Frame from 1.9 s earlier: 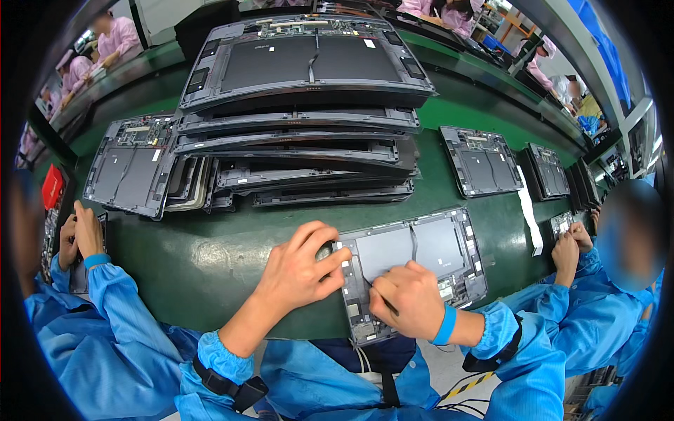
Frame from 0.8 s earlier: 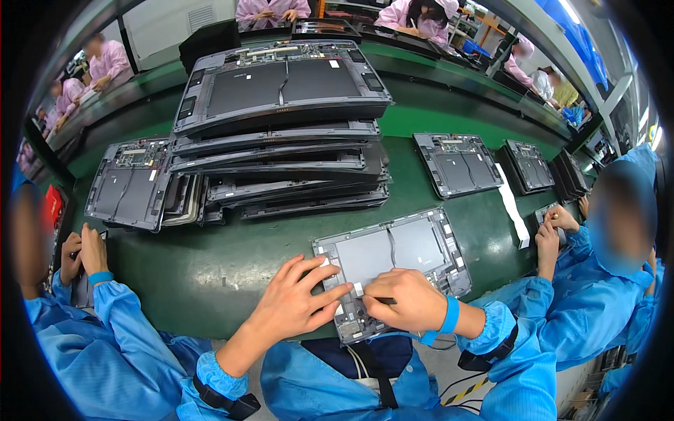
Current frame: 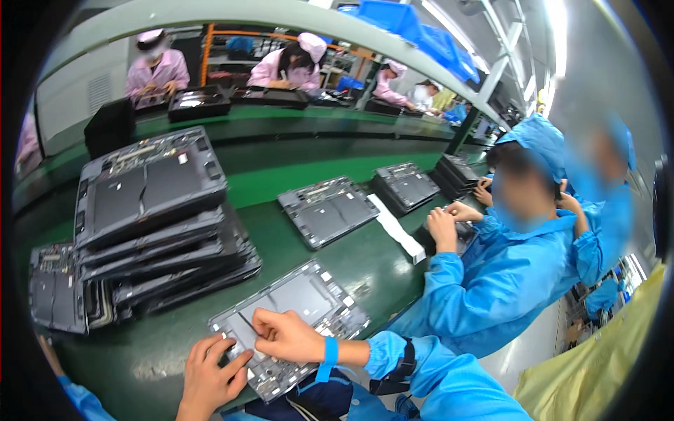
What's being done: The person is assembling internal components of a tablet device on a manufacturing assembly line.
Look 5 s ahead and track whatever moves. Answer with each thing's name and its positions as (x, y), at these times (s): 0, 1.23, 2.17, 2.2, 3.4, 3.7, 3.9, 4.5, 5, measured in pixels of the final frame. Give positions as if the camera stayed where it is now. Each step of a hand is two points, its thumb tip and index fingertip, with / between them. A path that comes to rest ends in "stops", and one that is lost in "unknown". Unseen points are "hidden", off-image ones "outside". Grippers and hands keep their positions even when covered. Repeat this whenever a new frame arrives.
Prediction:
black plastic pry tool: hidden (277, 340) (285, 362) (285, 362) (307, 351) (304, 344) (302, 342) (297, 339) (298, 347)
left hand: (240, 371)/(249, 357) (247, 368)/(255, 354) (246, 366)/(256, 351) (246, 365)/(256, 350) (254, 381)/(261, 366) (254, 380)/(261, 366) (252, 379)/(259, 366) stops
right hand: (258, 340)/(269, 332) (264, 348)/(261, 346) (271, 364)/(277, 361) (272, 364)/(278, 361) (290, 353)/(298, 352) (290, 350)/(295, 349) (288, 347)/(292, 348) (287, 349)/(293, 346) (287, 353)/(292, 351)

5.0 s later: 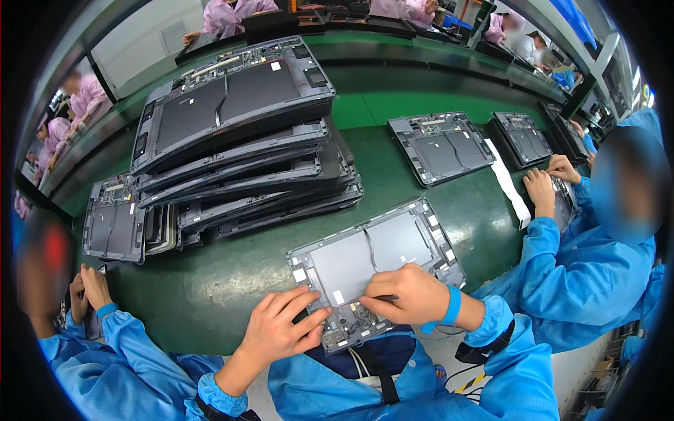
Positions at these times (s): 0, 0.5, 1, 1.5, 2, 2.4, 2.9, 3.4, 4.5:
open gray tablet chassis: (376, 272) (374, 272) (374, 273) (375, 271) (362, 298) (363, 308) (367, 234) (343, 348) (239, 319)
black plastic pry tool: (381, 298) (382, 293) (418, 279) (475, 257) (472, 283) hidden hidden hidden (471, 256)
left hand: (318, 324)/(327, 313) (318, 326)/(328, 314) (309, 325)/(313, 301) (337, 332)/(303, 297) (288, 335)/(277, 303) (283, 321)/(291, 311) (364, 316)/(379, 312) unknown
right hand: (367, 303)/(373, 301) (366, 298)/(375, 297) (391, 282)/(394, 288) (458, 246)/(443, 240) (459, 268)/(443, 257) (473, 264)/(448, 253) (405, 338)/(391, 323) (404, 316)/(389, 315) (448, 247)/(439, 261)

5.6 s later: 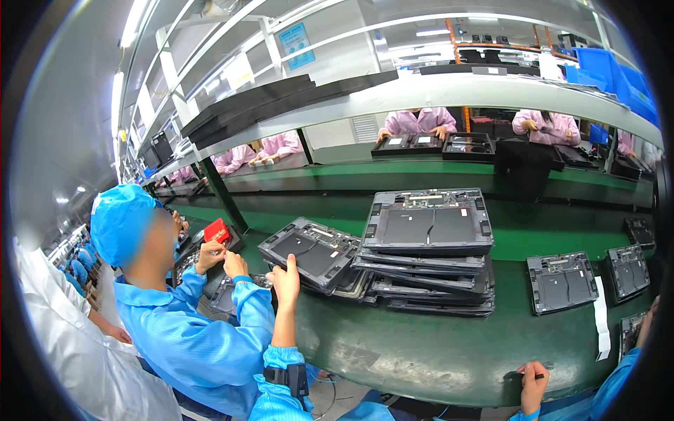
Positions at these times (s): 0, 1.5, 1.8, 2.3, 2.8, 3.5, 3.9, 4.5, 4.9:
open gray tablet chassis: (561, 282) (552, 283) (532, 329) (465, 391) (459, 380) (484, 369) (474, 355) stops
black plastic pry tool: (535, 377) hidden hidden (515, 343) hidden hidden hidden (493, 371) (476, 367)
left hand: (292, 256)/(286, 267) (523, 278)/(522, 283) (503, 365)/(499, 351) outside outside outside (436, 364)/(439, 354) (442, 376)/(440, 370) (443, 373)/(442, 369)
right hand: (529, 362)/(520, 375) (586, 284)/(587, 282) (585, 308)/(580, 304) (504, 341)/(496, 338) (484, 322)/(477, 316) (529, 382)/(534, 386) (523, 338)/(526, 339) (476, 371)/(478, 370) (464, 372)/(463, 368)

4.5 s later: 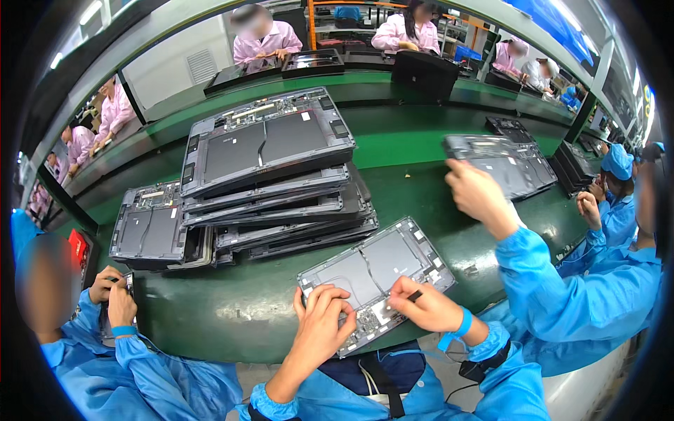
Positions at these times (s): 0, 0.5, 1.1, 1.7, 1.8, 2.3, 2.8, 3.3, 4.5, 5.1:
black plastic pry tool: (412, 297) (389, 299) (384, 296) (380, 293) (379, 293) (377, 294) (377, 294) (377, 294) (330, 267) (332, 270)
left hand: (353, 318)/(347, 313) (353, 315)/(349, 311) (351, 319)/(352, 315) (343, 328)/(351, 314) (341, 327)/(349, 312) (331, 332)/(341, 320) (321, 332)/(331, 325) (325, 329)/(329, 322) (309, 298)/(315, 289) (309, 297)/(315, 289)
right hand: (391, 303)/(393, 301) (377, 309)/(373, 304) (368, 323)/(365, 316) (370, 302)/(369, 301) (369, 302)/(368, 300) (367, 303)/(367, 301) (367, 304)/(366, 302) (367, 305)/(367, 302) (322, 281)/(319, 278) (324, 284)/(321, 280)

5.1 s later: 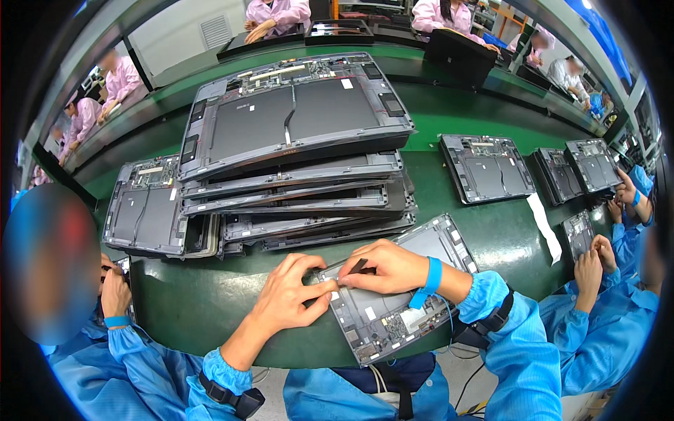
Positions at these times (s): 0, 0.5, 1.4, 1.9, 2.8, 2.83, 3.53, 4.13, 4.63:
black plastic pry tool: (357, 267) (361, 270) (363, 266) (366, 264) (368, 266) (368, 266) (376, 306) (377, 264) (368, 272)
right hand: (347, 284)/(343, 278) (354, 282)/(352, 278) (354, 281)/(356, 277) (358, 282)/(359, 278) (359, 283)/(362, 278) (359, 283)/(363, 279) (364, 307)/(374, 307) (360, 274)/(354, 271) (357, 286)/(350, 282)

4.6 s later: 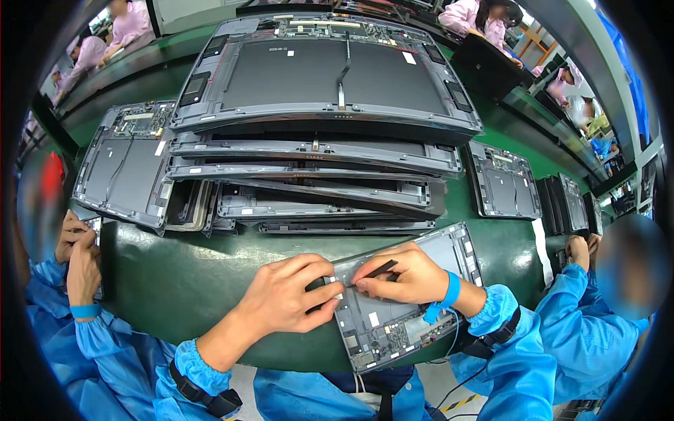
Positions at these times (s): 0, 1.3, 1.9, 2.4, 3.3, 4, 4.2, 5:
black plastic pry tool: (377, 272) (380, 269) (382, 281) (378, 309) (384, 328) (399, 319) (403, 319) (391, 331)
left hand: (334, 299)/(339, 288) (332, 298)/(339, 286) (333, 297)/(339, 286) (331, 294)/(339, 285) (333, 292)/(337, 284) (348, 331)/(362, 311) (346, 331)/(365, 315) (345, 330)/(364, 310)
right hand: (363, 286)/(356, 280) (366, 283)/(365, 279) (363, 289)/(368, 287) (362, 299)/(374, 303) (368, 322)/(380, 323) (383, 321)/(386, 320) (383, 321)/(390, 320) (373, 328)/(380, 326)

